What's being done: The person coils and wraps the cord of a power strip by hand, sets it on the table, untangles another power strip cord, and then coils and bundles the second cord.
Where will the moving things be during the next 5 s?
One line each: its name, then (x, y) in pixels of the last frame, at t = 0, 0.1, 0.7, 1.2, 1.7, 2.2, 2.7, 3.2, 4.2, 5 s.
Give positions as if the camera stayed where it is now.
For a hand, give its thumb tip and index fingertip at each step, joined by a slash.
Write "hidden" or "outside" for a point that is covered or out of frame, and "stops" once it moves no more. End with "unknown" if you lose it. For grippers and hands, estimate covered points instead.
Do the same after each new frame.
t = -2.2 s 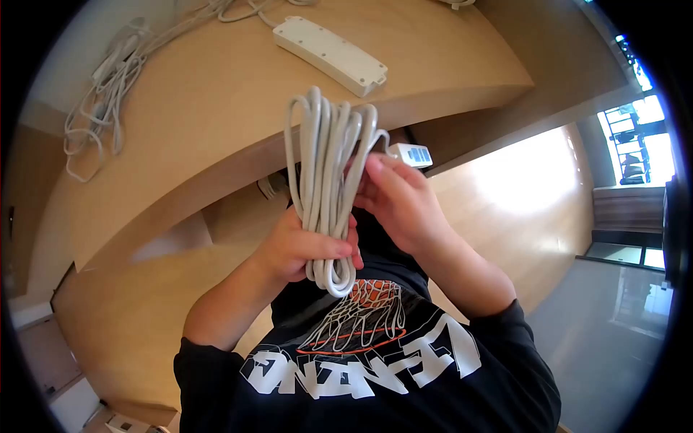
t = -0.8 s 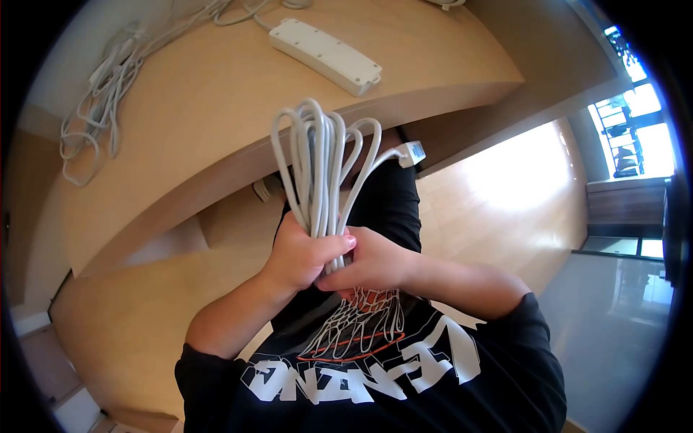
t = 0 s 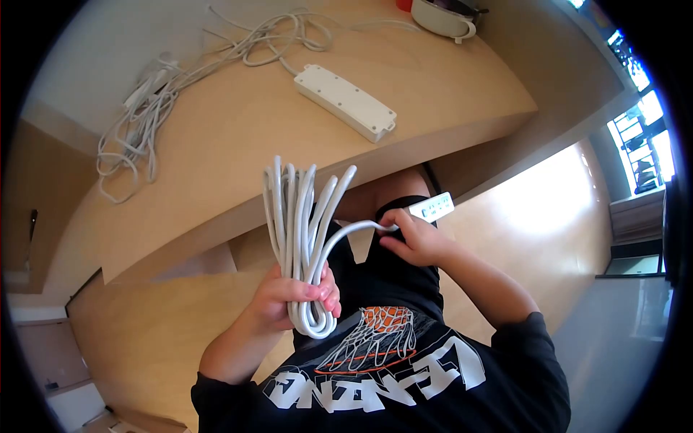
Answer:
white power strip with coiled cord: (304, 247) (307, 245) (326, 224) (354, 223) (380, 241) (363, 282) (143, 324) (183, 290) (143, 174) (121, 206)
left hand: (311, 293)/(324, 274) (319, 294)/(330, 277) (372, 254)/(352, 205) (366, 281)/(365, 247) (387, 323)/(393, 253) (397, 295)/(388, 202) (251, 424)/(154, 414) (327, 338)/(250, 206) (269, 199)/(226, 105) (152, 162)/(111, 155)
right hand: (385, 239)/(385, 225) (392, 224)/(392, 218) (351, 231)/(343, 189) (327, 255)/(359, 151) (341, 256)/(375, 203) (315, 385)/(332, 171) (361, 394)/(345, 260) outside/(142, 23) unknown

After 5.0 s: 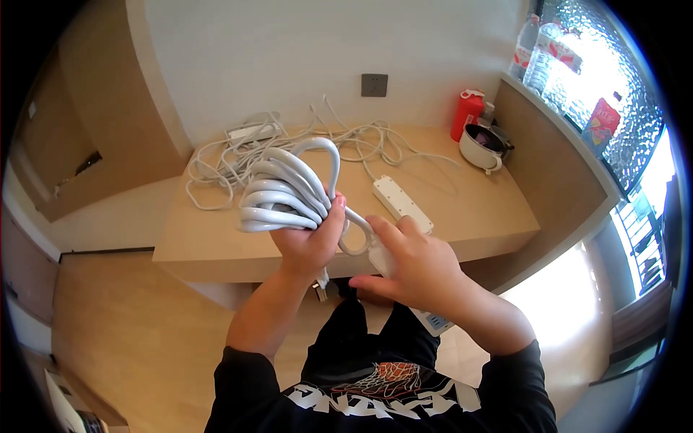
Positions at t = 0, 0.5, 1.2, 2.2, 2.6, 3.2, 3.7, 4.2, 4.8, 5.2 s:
white power strip with coiled cord: (303, 211) (286, 189) (355, 224) (396, 219) (400, 235) (408, 221) (367, 218) (417, 328) (406, 249) (410, 357)
left hand: (337, 202)/(321, 185) (320, 187)/(301, 169) (383, 251)/(373, 202) (400, 297)/(379, 222) (397, 294)/(409, 250) (419, 281)/(425, 253) (384, 276)/(381, 255) (374, 339)/(374, 333) (374, 281)/(385, 246) (366, 344)/(384, 334)
right hand: (368, 273)/(376, 227) (355, 239)/(366, 225) (319, 207)/(334, 163) (383, 207)/(387, 178) (399, 225)/(382, 199) (405, 242)/(438, 201) (517, 233)/(498, 231) (430, 280)/(442, 270) (428, 354)/(401, 342) (425, 311)/(441, 301)

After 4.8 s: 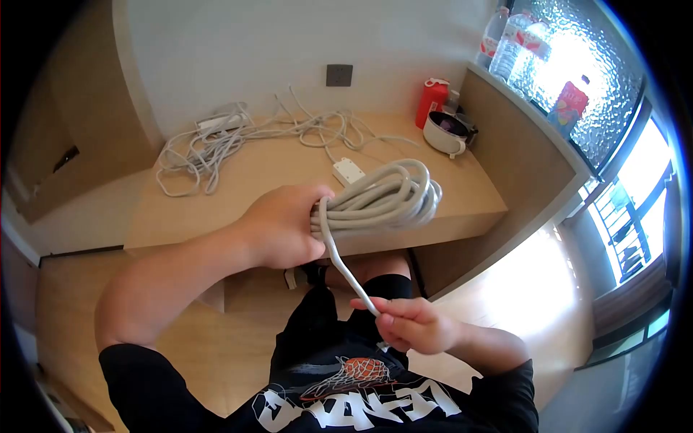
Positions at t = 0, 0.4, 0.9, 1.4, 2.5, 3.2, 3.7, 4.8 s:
white power strip with coiled cord: (352, 211) (364, 324) (368, 189) (367, 195) (372, 211) (364, 261) (298, 200) (316, 232)
left hand: (323, 244)/(333, 211) (316, 308)/(335, 297) (332, 211)/(354, 165) (350, 228)/(352, 183) (358, 263)/(387, 220) (339, 306)/(357, 263) (306, 239)/(291, 202) (326, 276)/(334, 243)
right hand: (382, 319)/(354, 308) (378, 275)/(395, 268) (372, 236)/(372, 192) (367, 243)/(371, 217) (385, 234)/(395, 228) (422, 174)/(425, 171) (435, 357)/(428, 350) (376, 306)/(356, 260)

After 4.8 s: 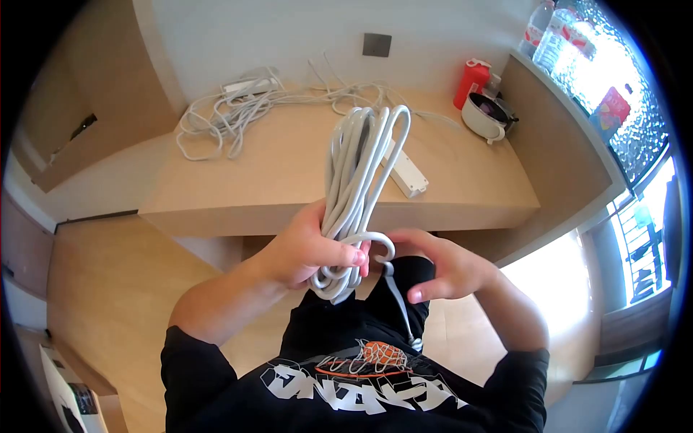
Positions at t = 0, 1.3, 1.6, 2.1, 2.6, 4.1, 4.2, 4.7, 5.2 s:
white power strip with coiled cord: (350, 208) (344, 242) (337, 244) (346, 243) (341, 246) (373, 307) (369, 314) (366, 336) (364, 335)
left hand: (357, 259)/(369, 222) (331, 254)/(369, 253) (337, 238)/(362, 247) (356, 281)/(369, 260) (346, 270)/(368, 256) (352, 319)/(361, 303) (352, 329)/(356, 314) (345, 342)/(350, 319) (337, 341)/(336, 320)
right hand: (407, 296)/(388, 242) (370, 269)/(359, 249) (365, 278)/(344, 269) (373, 263)/(369, 250) (376, 275)/(376, 265) (384, 265)/(389, 271) (374, 323)/(384, 302) (383, 358)/(390, 336) (395, 353)/(388, 328)

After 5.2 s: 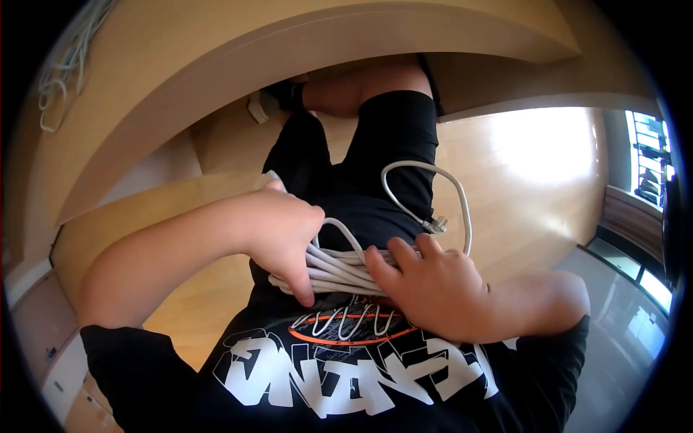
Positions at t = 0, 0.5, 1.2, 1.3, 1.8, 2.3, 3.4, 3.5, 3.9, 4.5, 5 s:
white power strip with coiled cord: (341, 270) (332, 275) (329, 236) (333, 235) (299, 199) (235, 195) (262, 181) (254, 172) (332, 297) (225, 201) (239, 121)
left hand: (297, 304)/(294, 244) (300, 300)/(300, 254) (303, 281)/(307, 235) (304, 281)/(309, 237) (292, 262)/(308, 210) (163, 388)/(173, 365) (280, 214)/(281, 193) (270, 223)/(275, 201) (283, 387)/(316, 349) (272, 256)/(273, 187) (254, 147)/(220, 96)
right hand: (396, 289)/(379, 250) (393, 284)/(373, 256) (410, 357)/(404, 342) (403, 368)/(394, 350) (391, 371)/(376, 354) (379, 217)/(382, 224) (399, 427)/(415, 410) (406, 392)/(402, 375) (420, 217)/(423, 213) (277, 354)/(235, 236) (288, 291)/(296, 279)

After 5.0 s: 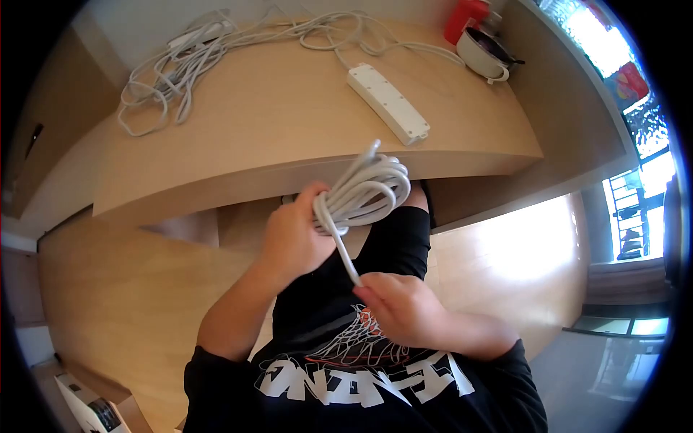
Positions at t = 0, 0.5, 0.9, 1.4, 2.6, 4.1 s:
white power strip with coiled cord: (344, 208) (370, 311) (368, 223) (366, 227) (368, 194) (363, 170)
left hand: (337, 225)/(327, 190) (350, 320)/(365, 294) (356, 242)/(357, 204) (364, 267)/(367, 214) (382, 239)/(367, 179) (370, 204)/(390, 148)
right hand: (358, 297)/(363, 291) (400, 285)/(412, 274) (367, 263)/(368, 224) (381, 260)/(386, 246) (384, 242)/(391, 210) (411, 190)/(432, 185)

